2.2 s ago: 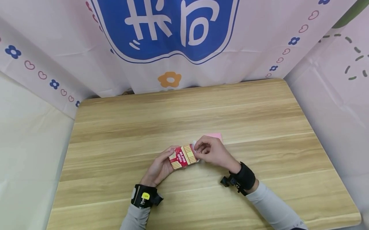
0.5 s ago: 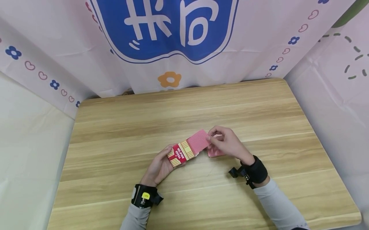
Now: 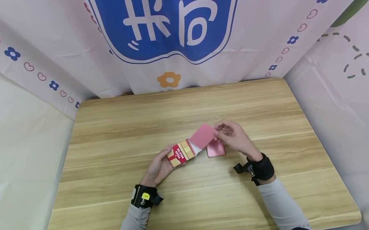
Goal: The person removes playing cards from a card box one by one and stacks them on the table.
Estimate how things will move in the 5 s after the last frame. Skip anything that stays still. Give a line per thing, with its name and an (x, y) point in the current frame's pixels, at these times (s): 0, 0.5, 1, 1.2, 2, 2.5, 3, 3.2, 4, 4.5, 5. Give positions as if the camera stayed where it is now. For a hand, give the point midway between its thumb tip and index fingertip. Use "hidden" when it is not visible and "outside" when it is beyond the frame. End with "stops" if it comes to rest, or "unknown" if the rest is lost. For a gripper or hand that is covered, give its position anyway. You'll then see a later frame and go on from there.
pink-backed playing card: (203, 136) (212, 137) (215, 141) (215, 143) (214, 145) (214, 145) (215, 149) stops
right hand: (209, 133) (214, 128) (214, 131) (213, 132) (212, 133) (212, 133) (209, 131) (203, 134) (188, 150) (190, 153) (193, 150)

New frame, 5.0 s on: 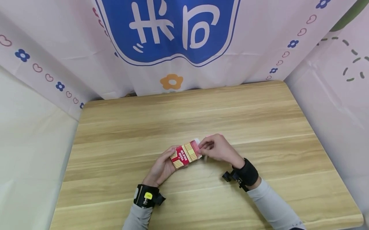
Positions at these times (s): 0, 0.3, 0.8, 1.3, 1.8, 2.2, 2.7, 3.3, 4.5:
pink-backed playing card: (195, 148) (196, 144) (201, 139) (215, 137) (218, 141) stops
right hand: (195, 150) (198, 146) (205, 137) (214, 130) (215, 132) (214, 134) (214, 134) (213, 134) (203, 137)

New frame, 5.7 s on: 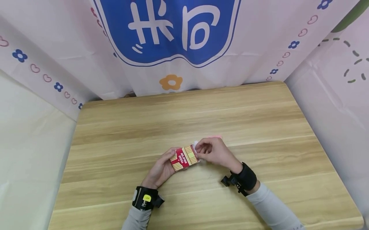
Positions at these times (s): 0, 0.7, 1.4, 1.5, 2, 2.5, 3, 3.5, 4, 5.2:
pink-backed playing card: hidden (194, 149) (195, 147) (197, 146) (205, 140) (211, 139) (218, 144) (217, 147) (217, 148) (219, 155)
right hand: (191, 153) (192, 151) (197, 145) (199, 143) (209, 133) (214, 130) (216, 132) (215, 135) (214, 135) (206, 134)

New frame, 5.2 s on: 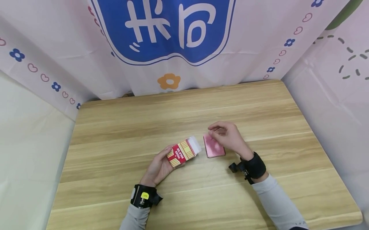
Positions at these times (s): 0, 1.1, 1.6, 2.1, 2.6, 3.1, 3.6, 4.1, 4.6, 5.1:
pink-backed playing card: hidden hidden (191, 148) (196, 146) (200, 142) (206, 138) (213, 139) (215, 144) stops
right hand: (204, 132) (189, 151) (190, 150) (194, 145) (202, 136) (208, 130) (213, 130) (212, 133) stops

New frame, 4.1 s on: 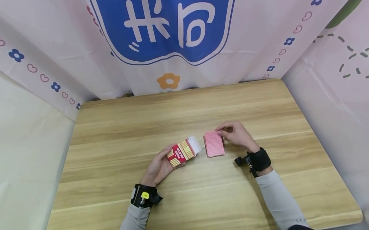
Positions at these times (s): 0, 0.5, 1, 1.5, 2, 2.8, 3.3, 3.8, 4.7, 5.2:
pink-backed playing card: hidden hidden hidden hidden hidden hidden (194, 148) (197, 144) (214, 139) (216, 141)
right hand: (212, 132) (211, 133) (211, 132) (209, 130) (197, 139) (189, 151) (190, 149) (196, 143) (211, 129) (212, 132)

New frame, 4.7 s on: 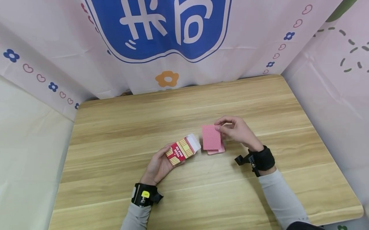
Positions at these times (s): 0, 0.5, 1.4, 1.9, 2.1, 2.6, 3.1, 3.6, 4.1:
pink-backed playing card: (212, 137) (214, 140) (214, 142) (213, 146) stops
right hand: (210, 127) (212, 130) (210, 131) (210, 129) (208, 126) (193, 138) (187, 149) (189, 148) (192, 146)

